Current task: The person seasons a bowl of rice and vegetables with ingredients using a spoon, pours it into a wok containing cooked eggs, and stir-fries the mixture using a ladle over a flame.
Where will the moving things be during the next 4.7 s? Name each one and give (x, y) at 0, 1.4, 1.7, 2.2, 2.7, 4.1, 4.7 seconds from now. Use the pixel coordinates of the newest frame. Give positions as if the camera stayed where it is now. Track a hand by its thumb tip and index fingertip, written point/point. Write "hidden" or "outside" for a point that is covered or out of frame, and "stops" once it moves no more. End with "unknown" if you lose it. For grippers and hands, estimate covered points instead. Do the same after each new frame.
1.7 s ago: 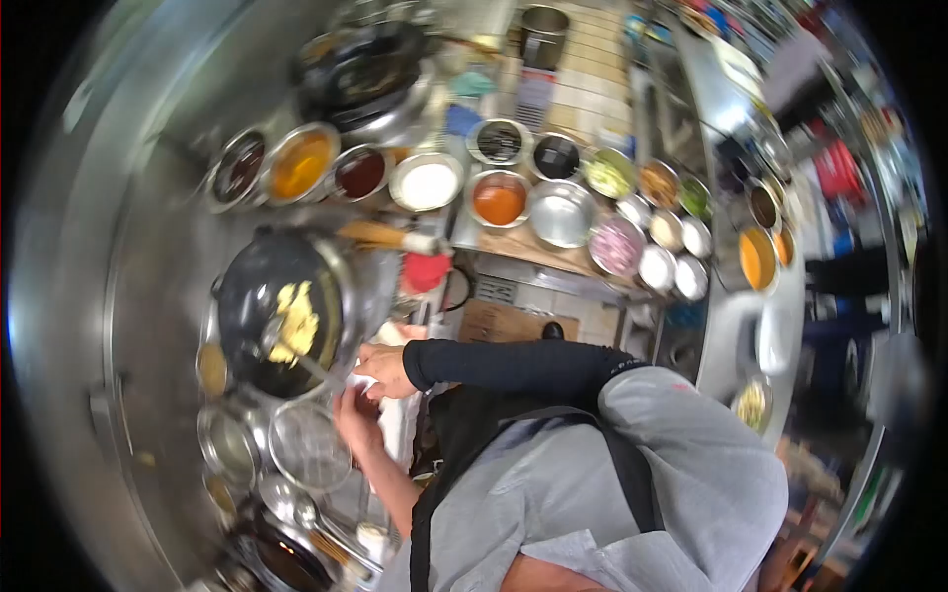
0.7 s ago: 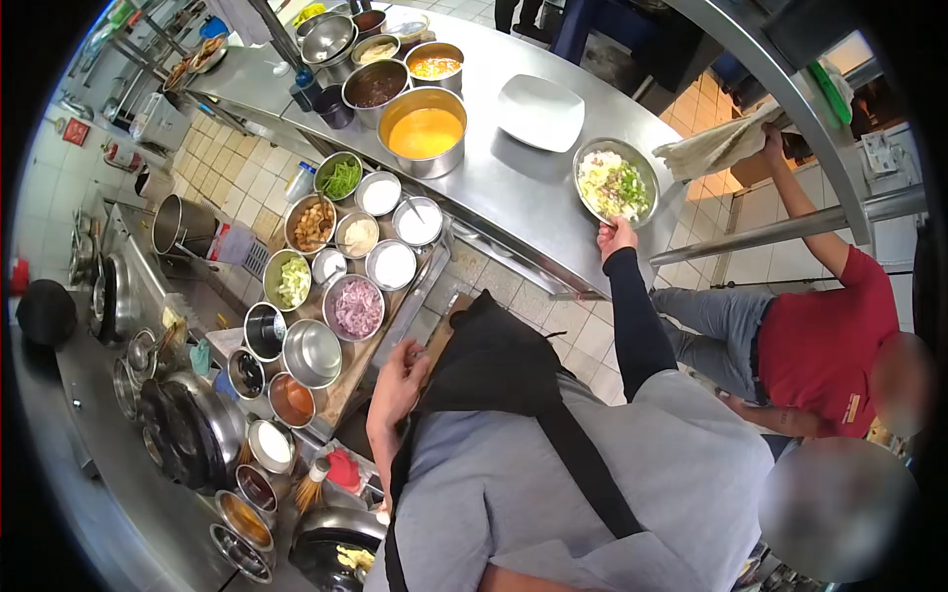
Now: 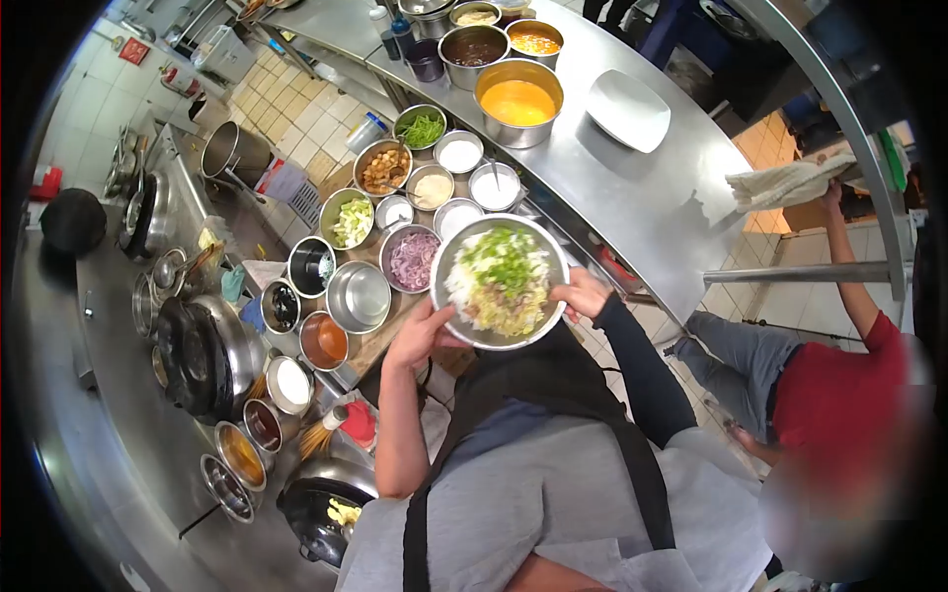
steel mixing bowl: (499, 281) (417, 276) (423, 275) (425, 252) (436, 260) (404, 267) (403, 295)
small metal spoon: (495, 176) (488, 186) (497, 192) (509, 188) (469, 154) (465, 165) hidden
left hand: (453, 307)/(457, 288) (418, 326)/(411, 312) (423, 324)/(413, 311) (423, 298)/(416, 282) (435, 308)/(428, 292) (406, 312)/(404, 299) (411, 340)/(405, 328)
right hand: (552, 295)/(551, 299) (502, 185)/(499, 184) (516, 183)/(510, 186) (543, 177)/(531, 180) (487, 158)/(483, 157) (480, 156)/(470, 159) (447, 169)/(442, 173)

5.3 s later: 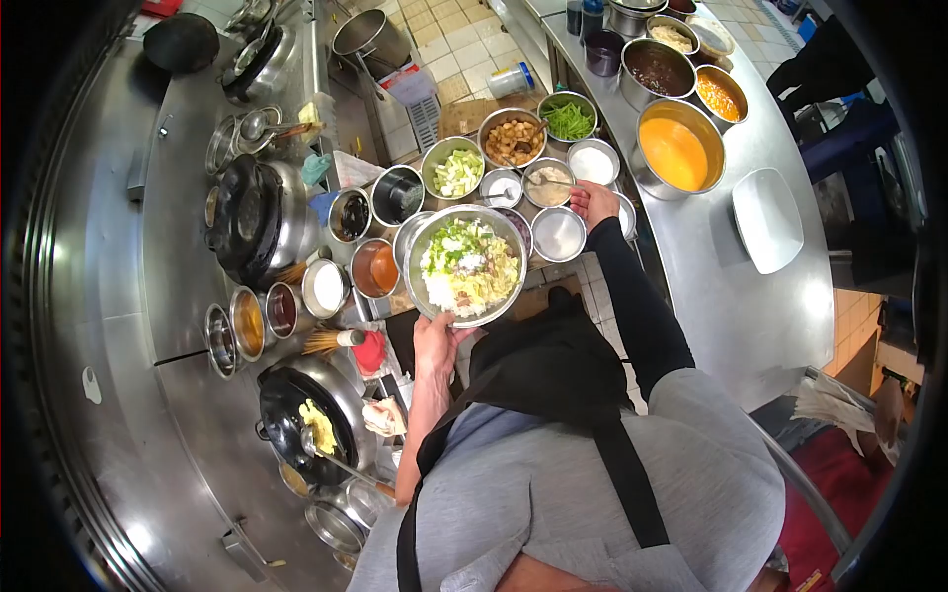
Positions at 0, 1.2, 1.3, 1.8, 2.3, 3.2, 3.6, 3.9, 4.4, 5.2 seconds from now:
steel mixing bowl: (465, 266) (326, 402) (312, 438) (305, 520) (279, 467) (308, 537) (373, 378) (654, 309) (725, 328) hidden
long steel ladle: (338, 462) (338, 462) (338, 462) (321, 455) (323, 413) (318, 421) (326, 413) stops
small folded white towel: (376, 419) (376, 419) (376, 419) (376, 419) (376, 419) (376, 419) (376, 419) (376, 419) (376, 419) (390, 494)
left hand: (450, 315)/(450, 296) (370, 423)/(361, 401) (357, 454)/(349, 436) (339, 528)/(336, 522) (299, 466)/(279, 463) (339, 541)/(338, 535) (401, 402)/(397, 392) (622, 316)/(626, 297) (488, 364)/(486, 363) (387, 481)/(386, 493)
right hand: (584, 182)/(577, 181) (485, 309)/(473, 294) (420, 388)/(415, 373) (351, 476)/(353, 473) (363, 428)/(365, 424) (341, 428)/(335, 411) (496, 398)/(493, 377) (568, 391)/(562, 379) (559, 370)/(553, 359) (415, 397)/(410, 386)

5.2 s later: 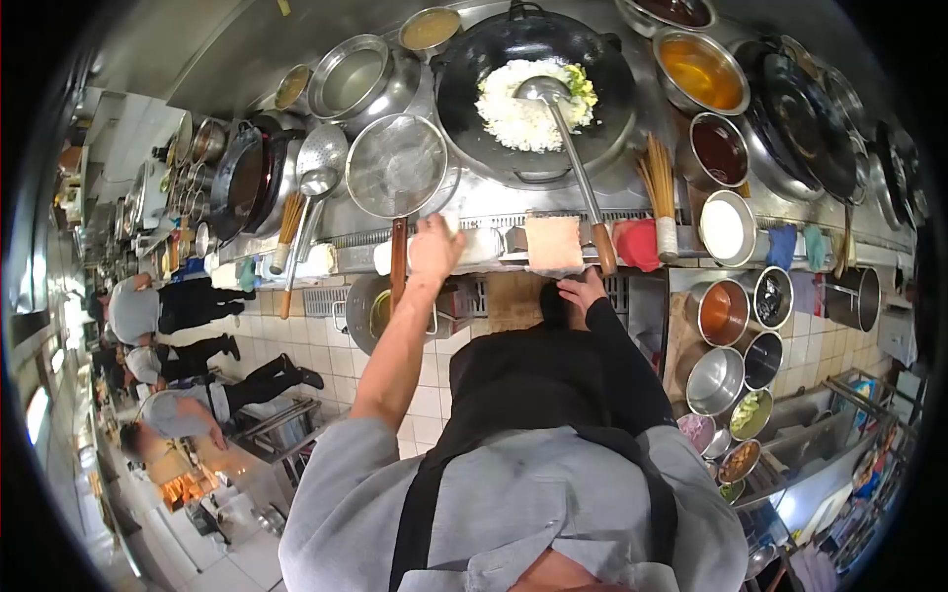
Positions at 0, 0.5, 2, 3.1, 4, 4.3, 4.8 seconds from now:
long steel ladle: (572, 155) (572, 155) (596, 170) (628, 192) (586, 148) (585, 153) (593, 143)
black wok: (533, 93) (533, 93) (536, 133) (530, 92) (531, 132) (533, 112) (532, 109)
pink cloth: (554, 243) (554, 243) (563, 202) (549, 184) (561, 198) (568, 231) (566, 226)
left hand: (462, 233)/(438, 220) (504, 247)/(488, 232) (565, 203)/(552, 205) (556, 186)/(544, 188) (566, 198)/(548, 208) (574, 235)/(560, 233) (572, 230)/(557, 230)
right hand: (564, 278)/(574, 262) (601, 296)/(597, 289) (673, 296)/(669, 283) (709, 296)/(703, 265) (668, 266)/(655, 243) (651, 233)/(651, 218) (652, 230)/(655, 203)

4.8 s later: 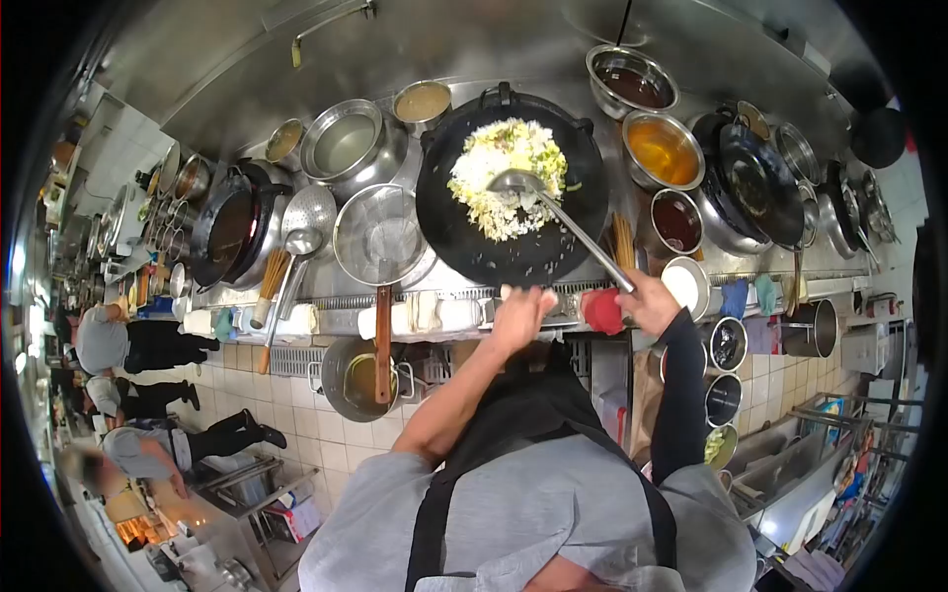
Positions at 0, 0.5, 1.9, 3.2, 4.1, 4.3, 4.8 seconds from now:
long steel ladle: (569, 223) (580, 183) (513, 188) (539, 227) (564, 217) (562, 217) (555, 191)
black wok: (512, 189) (511, 172) stops
pink cloth: (544, 297) (534, 256) (500, 249) (535, 255) stops
left hand: (550, 301)/(535, 301) (540, 258)/(527, 259) stops
right hand: (621, 298)/(623, 275) (586, 244)/(593, 240) (535, 237)/(537, 239) (576, 285)/(573, 287) (588, 276)/(592, 281) (586, 296)/(584, 292) (574, 250)/(573, 239)

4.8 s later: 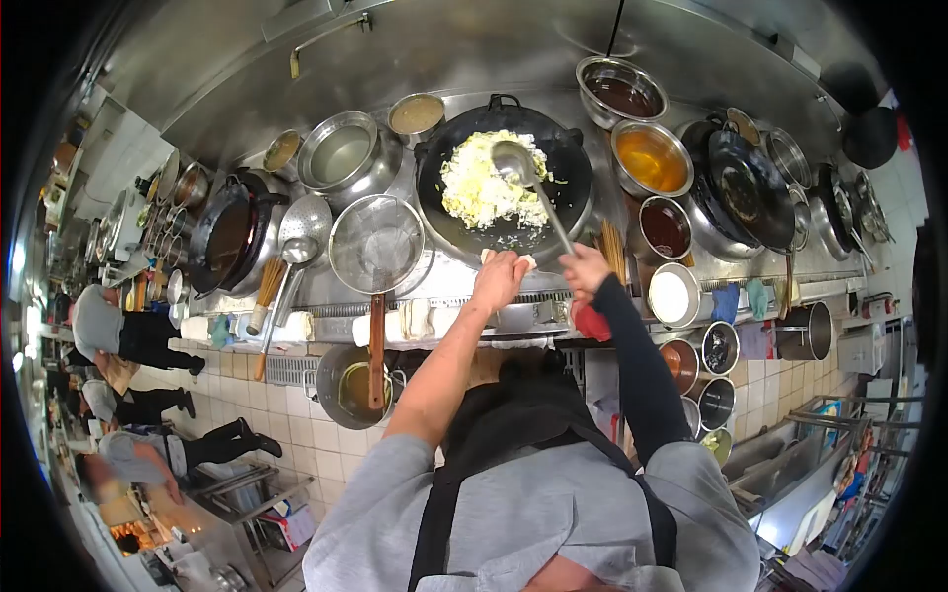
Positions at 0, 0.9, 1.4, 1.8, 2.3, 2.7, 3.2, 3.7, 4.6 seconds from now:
long steel ladle: (544, 200) (563, 260) (576, 264) (567, 205) (522, 182) (514, 202) (510, 182) (518, 206) (540, 200)
black wok: (504, 181) (502, 255) (497, 227) (498, 179) stops
pink cloth: (524, 262) (534, 337) (523, 306) (522, 261) stops
left hand: (526, 263)/(517, 268) (536, 341)/(521, 345) (527, 309)/(514, 313) (525, 262)/(514, 267) stops
right hand: (563, 257)/(562, 247) (631, 343)/(628, 307) (648, 350)/(646, 313) (581, 272)/(591, 259) (552, 258)/(551, 260) (546, 250)/(540, 252) (531, 251)/(528, 245) (557, 257)/(546, 257) (569, 290)/(563, 272)

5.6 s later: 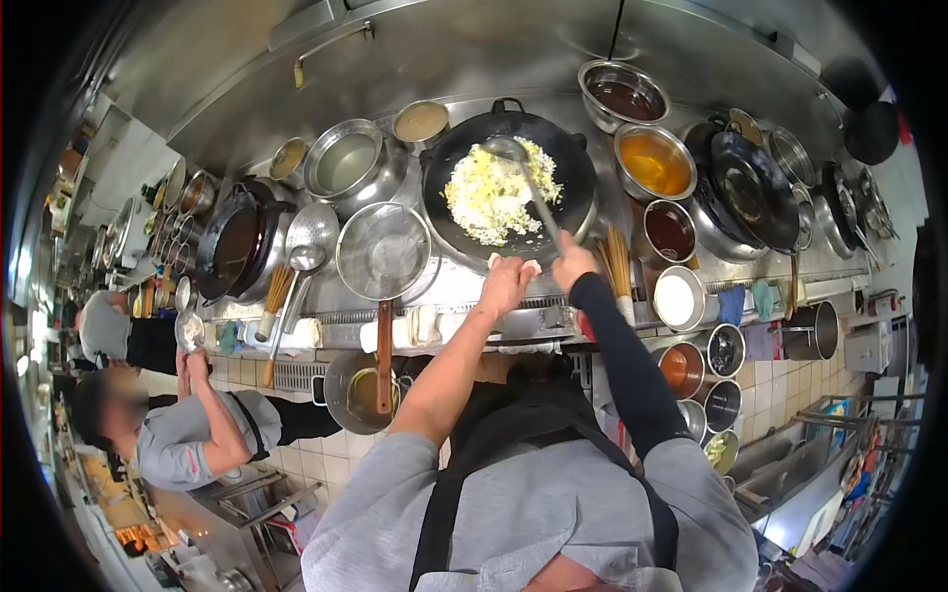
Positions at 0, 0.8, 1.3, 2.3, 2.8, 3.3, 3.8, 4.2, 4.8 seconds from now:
long steel ladle: (535, 192) (561, 245) (567, 250) (542, 176) (526, 199) (539, 215) (549, 234) (554, 218) (559, 204)
black wok: (508, 185) (507, 241) (504, 225) (508, 184) (514, 179) (519, 179) (521, 179) (523, 180) (514, 182)
pink cloth: (529, 266) (528, 346) (530, 323) (524, 266) stops
left hand: (531, 271)/(523, 272) (534, 347)/(522, 348) (533, 326)/(519, 328) (528, 269)/(514, 265) (532, 268)/(524, 267) stops
right hand: (558, 260)/(561, 231) (609, 329)/(610, 292) (621, 336)/(622, 298) (584, 260)/(577, 244) (553, 262)/(552, 258) (573, 270)/(570, 269) (588, 280)/(582, 283) (589, 277)/(580, 273) (614, 293)/(597, 289)

